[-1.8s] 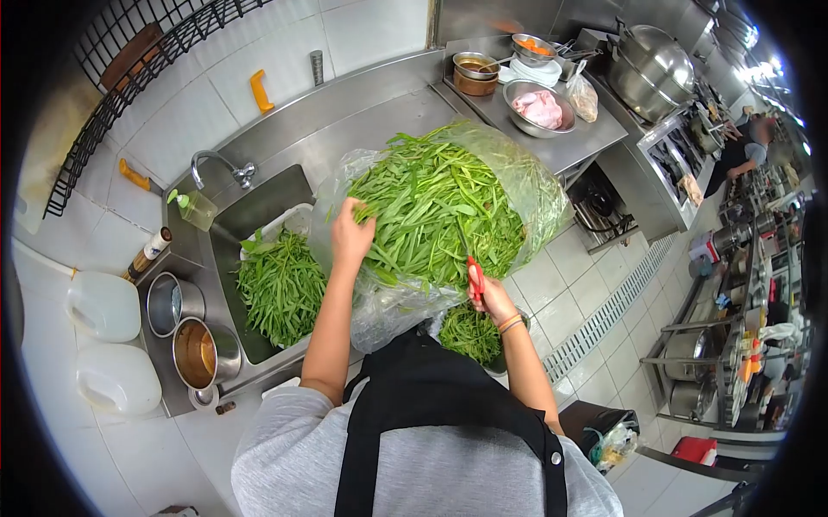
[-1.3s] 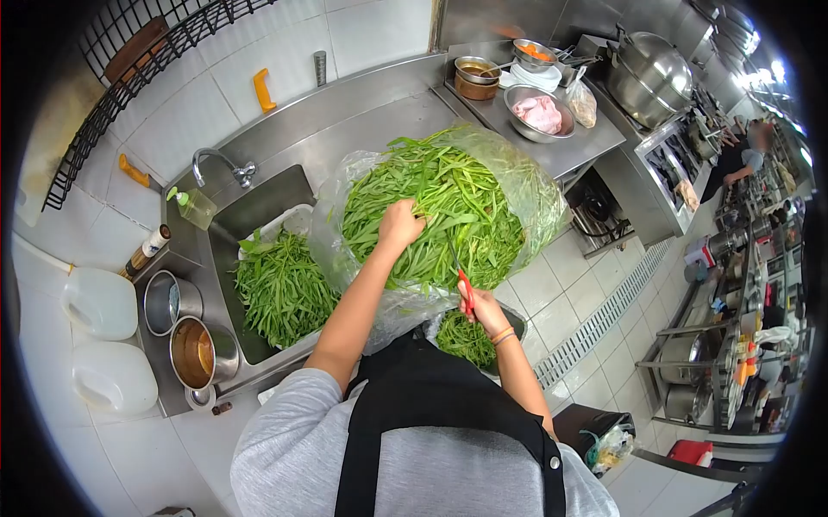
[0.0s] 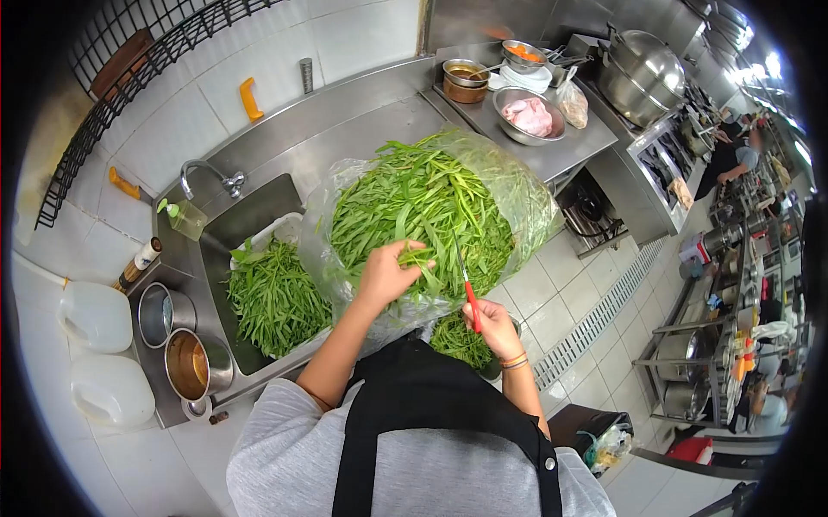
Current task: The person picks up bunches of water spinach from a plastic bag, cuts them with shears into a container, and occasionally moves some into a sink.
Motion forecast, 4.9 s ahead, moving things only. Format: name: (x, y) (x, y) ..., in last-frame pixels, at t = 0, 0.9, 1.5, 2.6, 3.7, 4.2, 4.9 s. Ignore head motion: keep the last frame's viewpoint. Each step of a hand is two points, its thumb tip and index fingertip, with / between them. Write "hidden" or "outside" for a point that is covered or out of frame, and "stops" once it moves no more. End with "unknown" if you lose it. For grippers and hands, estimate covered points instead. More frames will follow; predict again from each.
red-handled shears: (468, 287) (440, 292) (444, 283) (447, 281) (438, 261) (438, 249) (418, 260)
bunch of water spinach: (417, 258) (397, 285) (353, 314) hidden hidden hidden hidden
bunch of water spinach: hidden hidden hidden (404, 234) (386, 257) (396, 222) (384, 264)
left hand: (427, 262)/(419, 250) (396, 292)/(392, 281) (336, 274)/(345, 277) (414, 229)/(402, 226) (385, 249)/(374, 246) (400, 212)/(387, 200) (384, 236)/(380, 237)
right hand: (464, 306)/(465, 319) (442, 307)/(444, 317) (445, 295)/(447, 311) (456, 290)/(445, 315) (436, 272)/(442, 289) (440, 251)/(441, 281) (415, 270)/(421, 285)

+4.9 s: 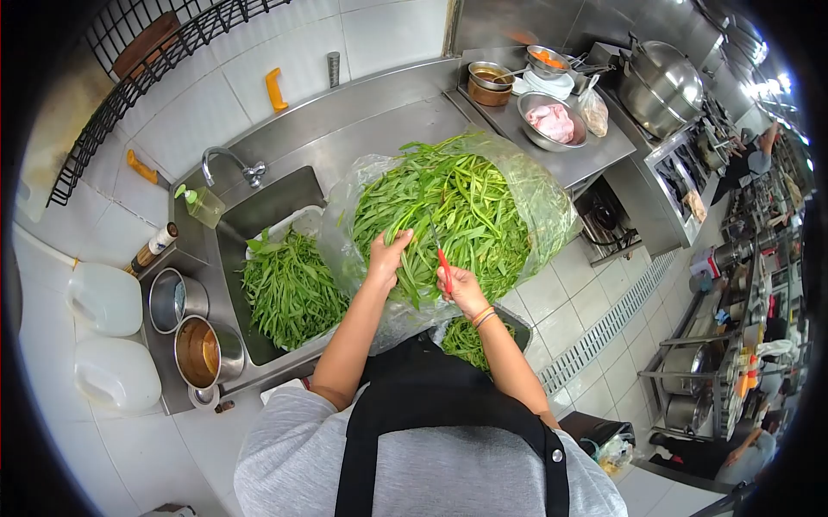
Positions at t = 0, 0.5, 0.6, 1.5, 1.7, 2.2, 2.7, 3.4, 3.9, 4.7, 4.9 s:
red-handled shears: (441, 258) (467, 265) (459, 268) (511, 307) (508, 311) (509, 252) (512, 200) (540, 299) (515, 311) (497, 280) (490, 282)
bunch of water spinach: (406, 261) (272, 252) (278, 260) hidden hidden hidden hidden hidden hidden hidden hidden
bunch of water spinach: hidden hidden hidden (460, 242) (443, 232) (413, 263) (436, 296) (481, 278) (468, 285) (437, 276) (433, 283)
left hand: (408, 233)/(403, 233) (286, 246)/(265, 245) (298, 249)/(273, 247) (466, 233)/(459, 225) (446, 226)/(439, 217) (419, 248)/(413, 244) (431, 313)/(426, 302) (487, 278)/(479, 272) (472, 286)/(462, 279) (446, 264)/(439, 256) (439, 267)/(432, 262)
right hand: (438, 268)/(443, 283) (465, 273)/(464, 292) (456, 276)/(460, 296) (513, 319)/(506, 338) (509, 321)/(505, 339) (484, 268)/(503, 270) (504, 223)/(519, 219) (542, 311)/(539, 322) (515, 321)/(526, 330) (502, 284)/(506, 307) (495, 287)/(503, 310)

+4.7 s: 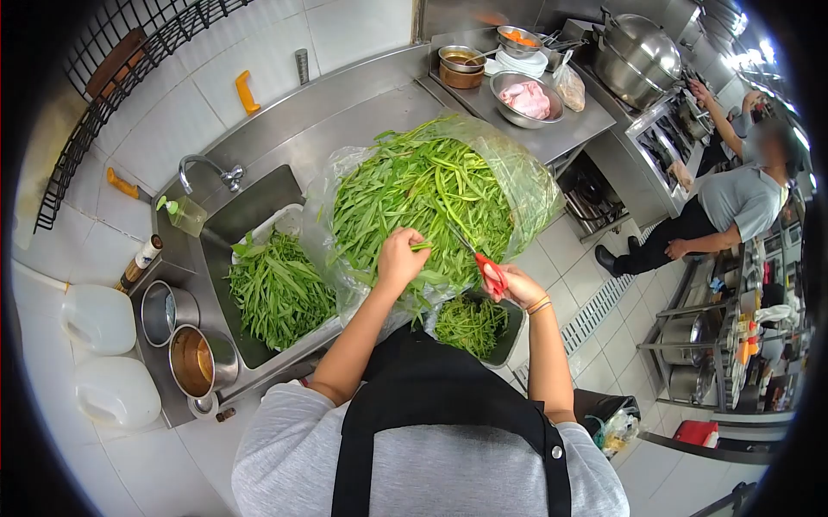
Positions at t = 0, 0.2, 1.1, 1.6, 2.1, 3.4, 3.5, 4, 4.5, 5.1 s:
red-handled shears: (480, 260) (472, 262) (470, 263) (477, 276) (458, 290) (449, 263) (458, 265) (492, 248) (457, 202) (443, 195)
bunch of water spinach: (419, 261) (416, 269) (384, 261) hidden hidden hidden hidden hidden hidden hidden
bunch of water spinach: hidden hidden hidden hidden (410, 279) (410, 248) (408, 249) (339, 283) (379, 303) hidden
left hand: (427, 248)/(419, 241) (420, 252)/(412, 247) (367, 223)/(360, 222) (347, 243)/(341, 236) (411, 258)/(409, 263) (418, 239)/(403, 228) (416, 232)/(403, 228) (350, 252)/(339, 246) (390, 268)/(377, 269) (384, 208)/(377, 204)
right hand: (485, 264)/(492, 287) (477, 267)/(489, 290) (471, 271)/(483, 286) (480, 283)/(487, 301) (464, 299)/(467, 316) (447, 272)/(455, 290) (458, 271)/(464, 293) (493, 259)/(480, 275) (446, 230)/(463, 220) (449, 212)/(462, 195)

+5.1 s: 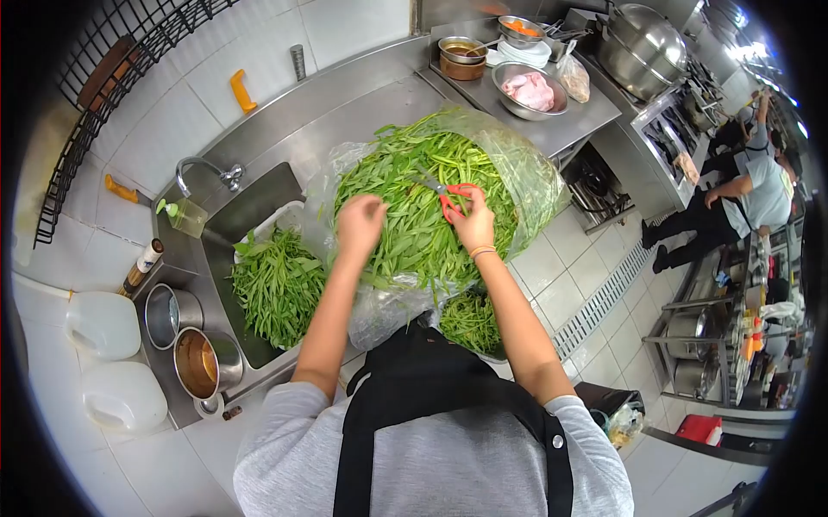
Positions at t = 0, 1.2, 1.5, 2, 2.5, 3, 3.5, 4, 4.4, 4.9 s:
red-handled shears: (445, 191) (503, 333) (528, 320) (497, 291) (569, 293) (518, 306) (467, 255) (478, 263) (471, 271) (464, 184)
bunch of water spinach stems: hidden hidden (481, 212) (373, 244) (476, 311) hidden hidden hidden hidden hidden
left hand: (384, 206)/(377, 202) (501, 237)/(488, 205) (484, 219)/(481, 215) (352, 234)/(359, 237) (451, 303)/(445, 292) (459, 210)/(449, 204) (438, 235)/(427, 233) (409, 209)/(378, 196) (439, 222)/(428, 222) (429, 262)/(415, 260)
right hand: (451, 209)/(464, 191) (504, 347)/(514, 336) (517, 332)/(522, 337) (491, 307)/(489, 312) (560, 305)/(553, 308) (509, 322)/(511, 329) (468, 260)/(468, 280) (479, 271)/(475, 285) (468, 277)/(472, 294) (457, 208)/(467, 204)

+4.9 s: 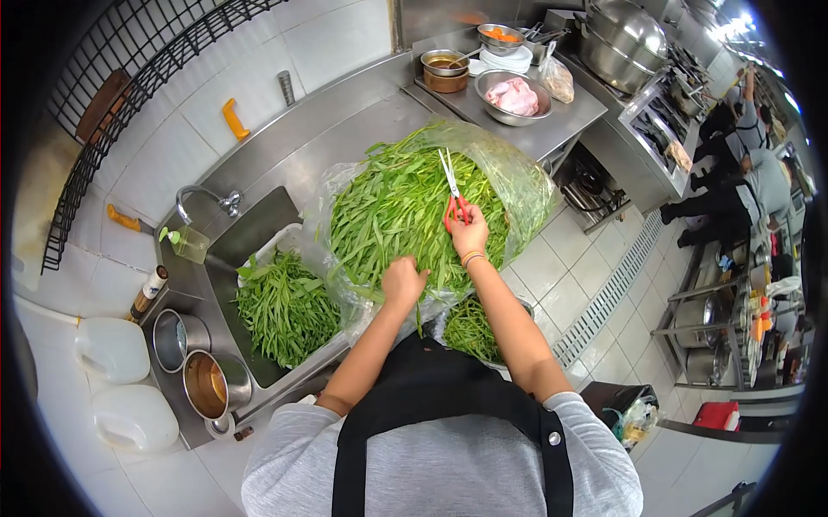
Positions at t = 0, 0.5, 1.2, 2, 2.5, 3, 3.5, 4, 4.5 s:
red-handled shears: (454, 195) (463, 233) (475, 226) (507, 225) (513, 233) (534, 298) (522, 335) (514, 341) (508, 332)
bunch of water spinach: hidden (438, 265) (462, 267) (477, 267) (486, 273) (508, 317) (499, 312) stops
left hand: (425, 274)/(412, 273) (436, 270)/(424, 272) (446, 258)/(439, 251) (455, 245)/(460, 246) (474, 274)/(470, 272) (499, 324)/(498, 308) (496, 310)/(492, 303) (494, 303)/(490, 297) (495, 313)/(493, 307)
right hand: (448, 219)/(458, 214) (446, 256)/(460, 252) (470, 251)/(477, 243) (490, 244)/(499, 238) (496, 250)/(509, 247) (518, 308)/(528, 309) (512, 345)/(515, 352) (519, 346)/(506, 358) (518, 327)/(502, 346)

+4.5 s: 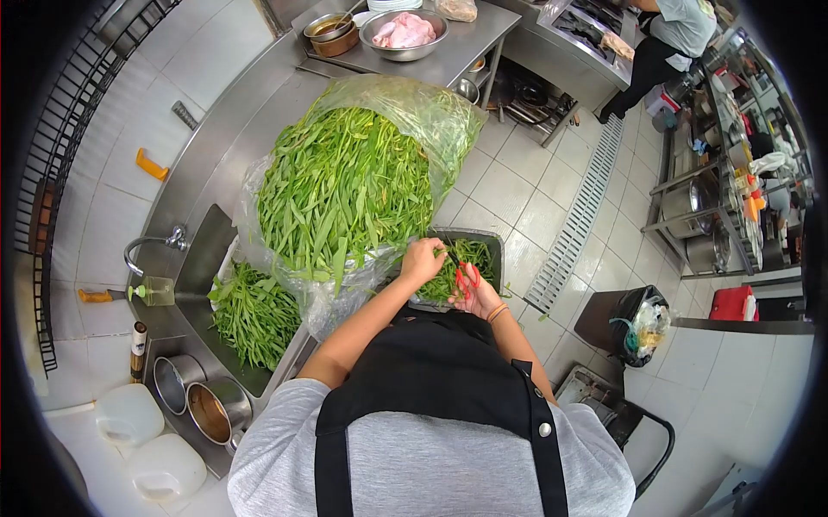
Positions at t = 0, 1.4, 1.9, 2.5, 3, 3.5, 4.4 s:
red-handled shears: (462, 270) (467, 268) (430, 255) (385, 228) (399, 183) (360, 136) (380, 157)
bunch of water spinach: hidden hidden (347, 215) (333, 227) (338, 180) (347, 194) (321, 212)
left hand: (444, 254)/(440, 249) (322, 198)/(318, 198) (347, 205)/(340, 204) (333, 212)/(327, 213) (339, 159)/(332, 163) (346, 174)/(344, 174) (320, 193)/(310, 193)
right hand: (472, 263)/(461, 286) (460, 266)/(466, 277) (433, 264)/(432, 278) (387, 241)/(394, 250) (394, 198)/(395, 207) (351, 153)/(360, 153) (373, 181)/(378, 175)

